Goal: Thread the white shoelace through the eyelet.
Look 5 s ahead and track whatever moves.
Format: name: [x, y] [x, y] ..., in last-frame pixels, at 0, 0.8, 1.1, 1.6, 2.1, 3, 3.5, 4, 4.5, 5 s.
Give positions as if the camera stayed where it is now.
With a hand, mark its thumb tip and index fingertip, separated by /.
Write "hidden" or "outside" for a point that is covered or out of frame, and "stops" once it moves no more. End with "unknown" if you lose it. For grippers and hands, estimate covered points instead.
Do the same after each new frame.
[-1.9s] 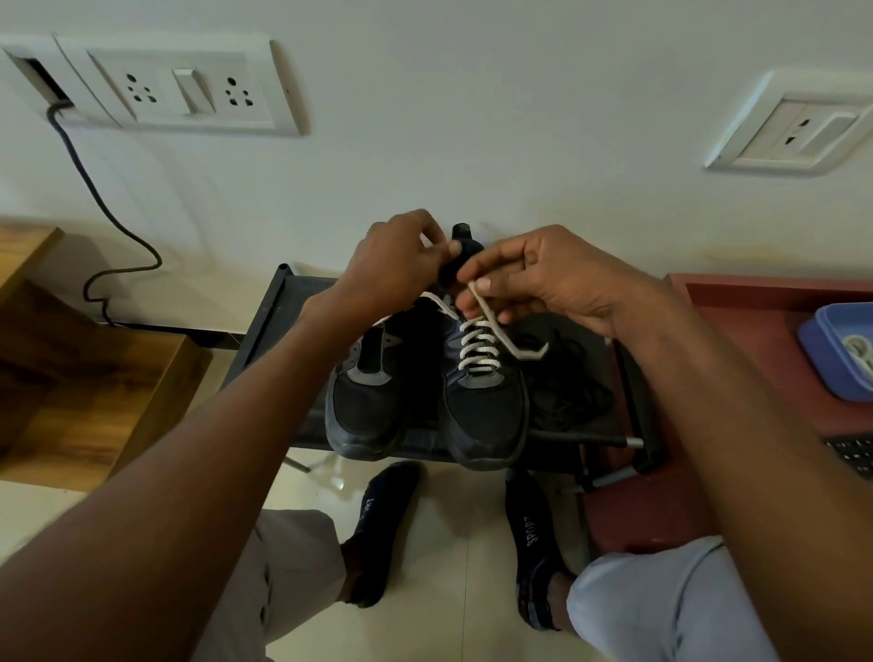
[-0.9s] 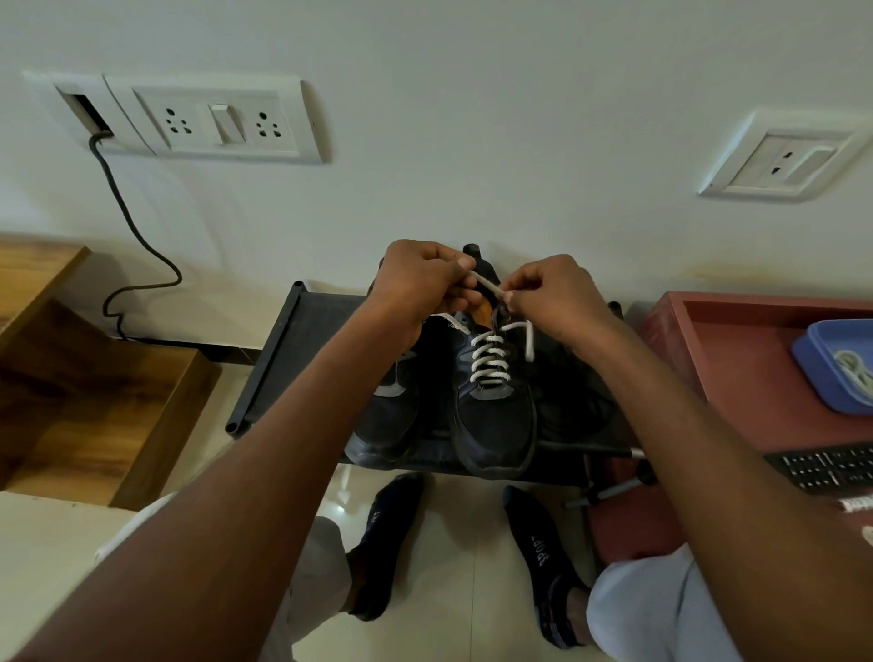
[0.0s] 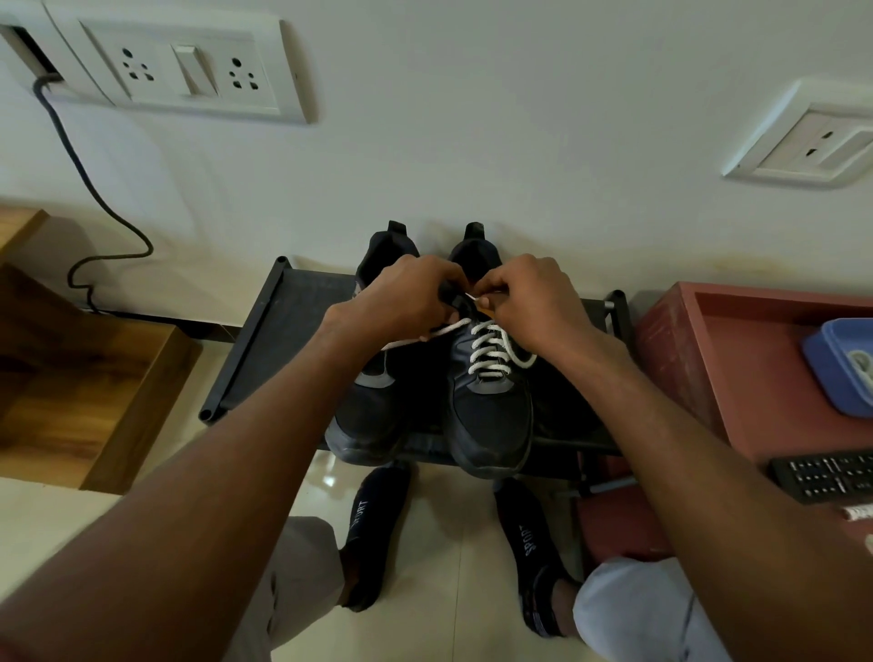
white shoelace: [490, 344] [487, 346] [486, 343] [485, 340] [485, 339] [481, 342] [452, 324] [463, 354] [487, 330] [484, 339]
left hand: [452, 311]/[469, 291] [433, 308]/[442, 308] [456, 309]/[442, 316] [445, 284]/[444, 280] [465, 307]/[444, 307] [473, 262]/[440, 277] [430, 245]/[412, 260] [401, 281]/[385, 280] [483, 217]/[487, 207] [475, 285]/[467, 274]
right hand: [483, 299]/[469, 290] [482, 303]/[464, 291] [485, 304]/[466, 302] [483, 347]/[478, 297] [482, 346]/[477, 293] [482, 346]/[479, 294] [462, 328]/[441, 306] [467, 329]/[461, 315] [550, 199]/[536, 194] [502, 279]/[493, 276]

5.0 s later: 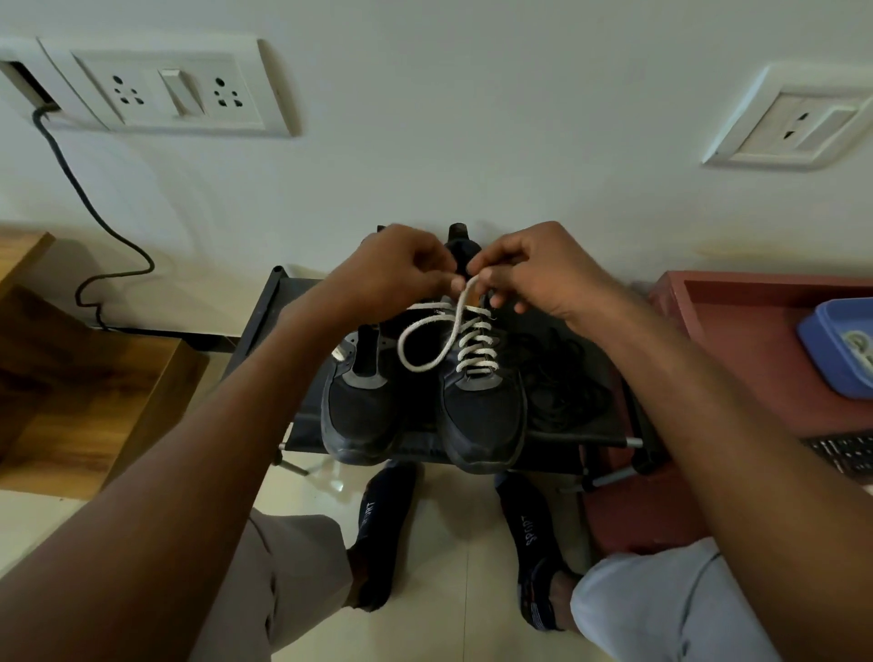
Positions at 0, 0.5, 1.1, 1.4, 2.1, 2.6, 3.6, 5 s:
black sneaker with white lacing: [480, 369] [479, 367] [463, 365] stops
left hand: [459, 284]/[452, 273] [467, 280]/[465, 286] [456, 283]/[456, 292] [467, 281]/[461, 293] [469, 290]/[459, 302] [462, 289]/[455, 301] [487, 294]/[479, 312] [480, 289]/[472, 304]
right hand: [487, 276]/[477, 274] [500, 286]/[475, 276] [495, 311]/[478, 299] [492, 305]/[483, 292] [494, 305]/[485, 295] stops

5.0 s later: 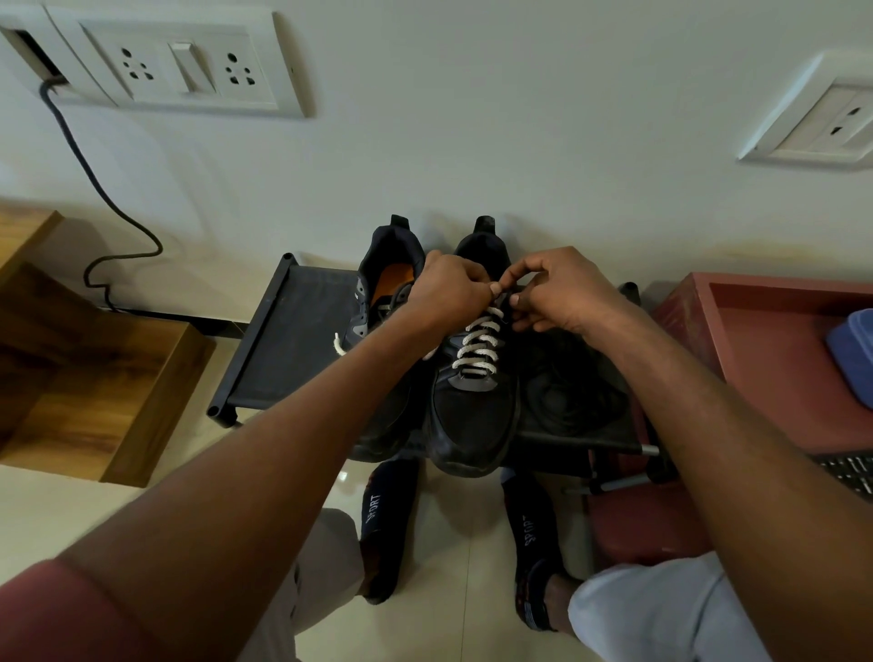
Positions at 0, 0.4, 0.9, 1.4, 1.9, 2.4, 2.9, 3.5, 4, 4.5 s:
left hand: [496, 285]/[486, 300] [496, 290]/[494, 306] [496, 279]/[483, 301] [499, 293]/[497, 302] [506, 291]/[500, 298] [501, 296]/[493, 304] [501, 297]/[491, 307] [498, 300]/[495, 299] [495, 306]/[482, 313] [491, 303]/[488, 306]
right hand: [516, 299]/[503, 290] [516, 301]/[502, 290] [515, 301]/[505, 289] [517, 299]/[509, 289] [521, 300]/[505, 288] [517, 317]/[513, 296] [518, 302]/[511, 305] [512, 304]/[511, 305] [517, 308]/[510, 310] [517, 308]/[512, 318]

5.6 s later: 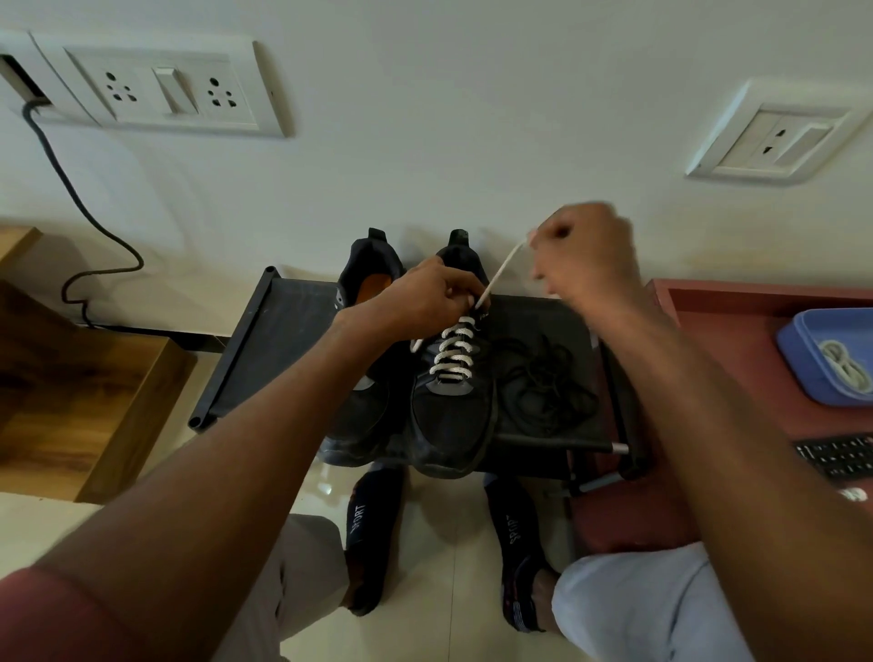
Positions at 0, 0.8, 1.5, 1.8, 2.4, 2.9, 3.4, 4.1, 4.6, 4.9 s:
left hand: [468, 296]/[488, 302] [415, 305]/[493, 296] [434, 341]/[424, 297] [405, 311]/[408, 295] [419, 306]/[412, 305] [431, 277]/[413, 303] [449, 245]/[433, 282] [469, 94]/[447, 124] [484, 49]/[483, 35] [484, 28]/[483, 24]
right hand: [541, 237]/[530, 253] [505, 275]/[499, 285] [475, 290]/[478, 292] [577, 279]/[583, 284] [489, 305]/[489, 308] [466, 299]/[470, 327] [455, 262]/[446, 296] [497, 107]/[503, 106] [499, 80]/[502, 69] [505, 64]/[511, 47]

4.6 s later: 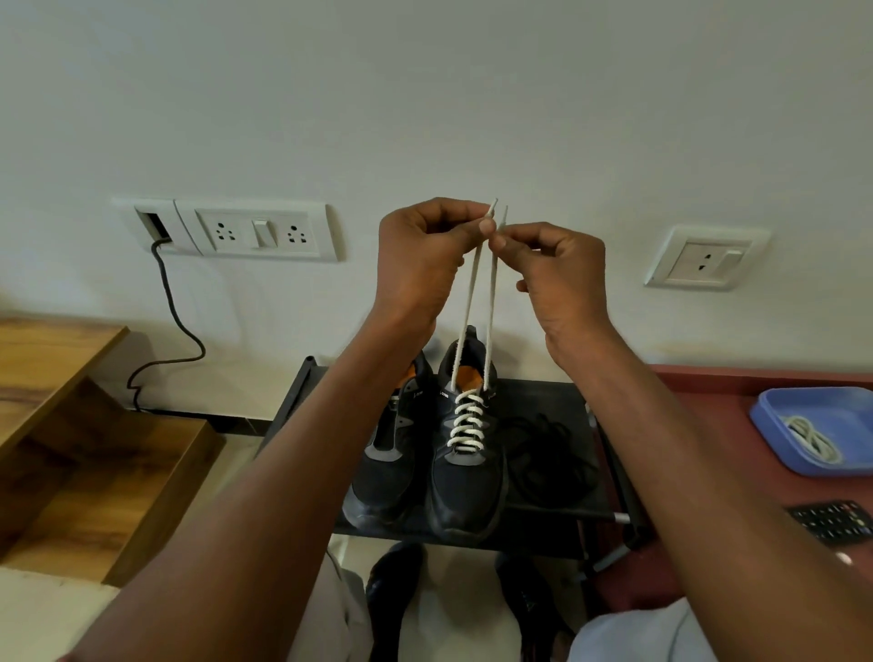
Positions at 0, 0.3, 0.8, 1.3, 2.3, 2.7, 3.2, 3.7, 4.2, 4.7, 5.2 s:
left hand: [485, 225]/[484, 216] [484, 214]/[484, 211] [422, 318]/[417, 320] [448, 397]/[435, 393] [452, 439]/[446, 439] [455, 438]/[456, 440] [447, 430]/[453, 430] [453, 425]/[456, 432] [453, 415]/[453, 420] [457, 413]/[457, 418] [457, 409]/[456, 408]
right hand: [495, 239]/[497, 233] [498, 231]/[502, 222] [484, 336]/[493, 340] [488, 393]/[489, 394] [483, 448]/[488, 439] [475, 453]/[480, 447] [477, 431]/[479, 432] [480, 430]/[483, 429] [480, 417]/[482, 412] [480, 417]/[481, 418] [484, 409]/[484, 398]

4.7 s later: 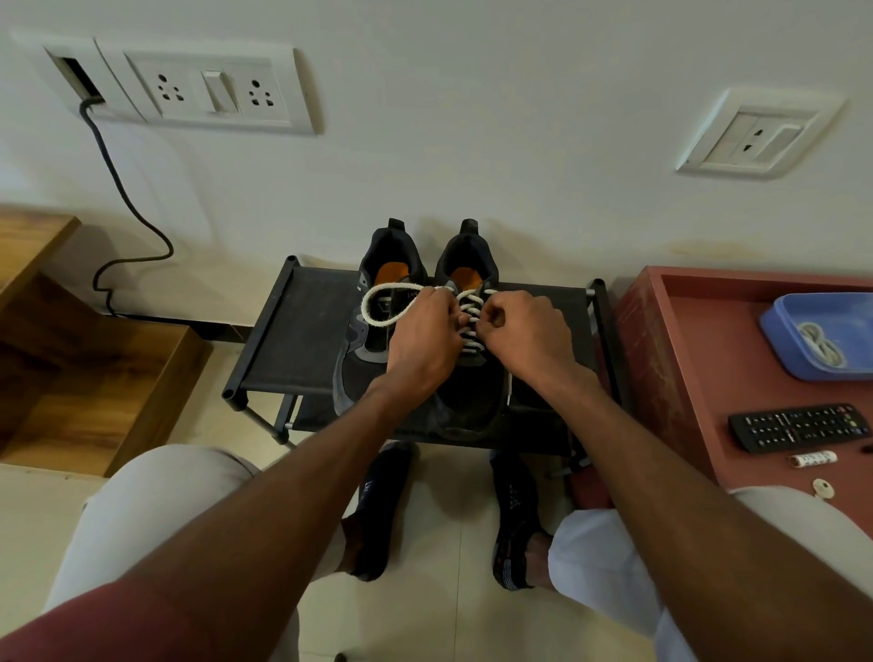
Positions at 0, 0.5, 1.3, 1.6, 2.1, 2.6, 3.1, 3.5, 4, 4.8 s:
left hand: [455, 314]/[455, 319] [455, 310]/[454, 308] [444, 302]/[449, 303] [451, 298]/[452, 301] [452, 300]/[457, 304] [435, 285]/[434, 278] [432, 279]/[423, 287] [455, 144]/[468, 156] [473, 39]/[478, 42] [428, 192]/[434, 233]
right hand: [480, 318]/[480, 320] [484, 309]/[484, 298] [481, 303]/[480, 300] [486, 298]/[485, 295] [491, 297]/[487, 294] [491, 290]/[494, 293] [504, 280]/[504, 289] [506, 175]/[485, 179] [542, 69]/[535, 54] [481, 198]/[469, 185]

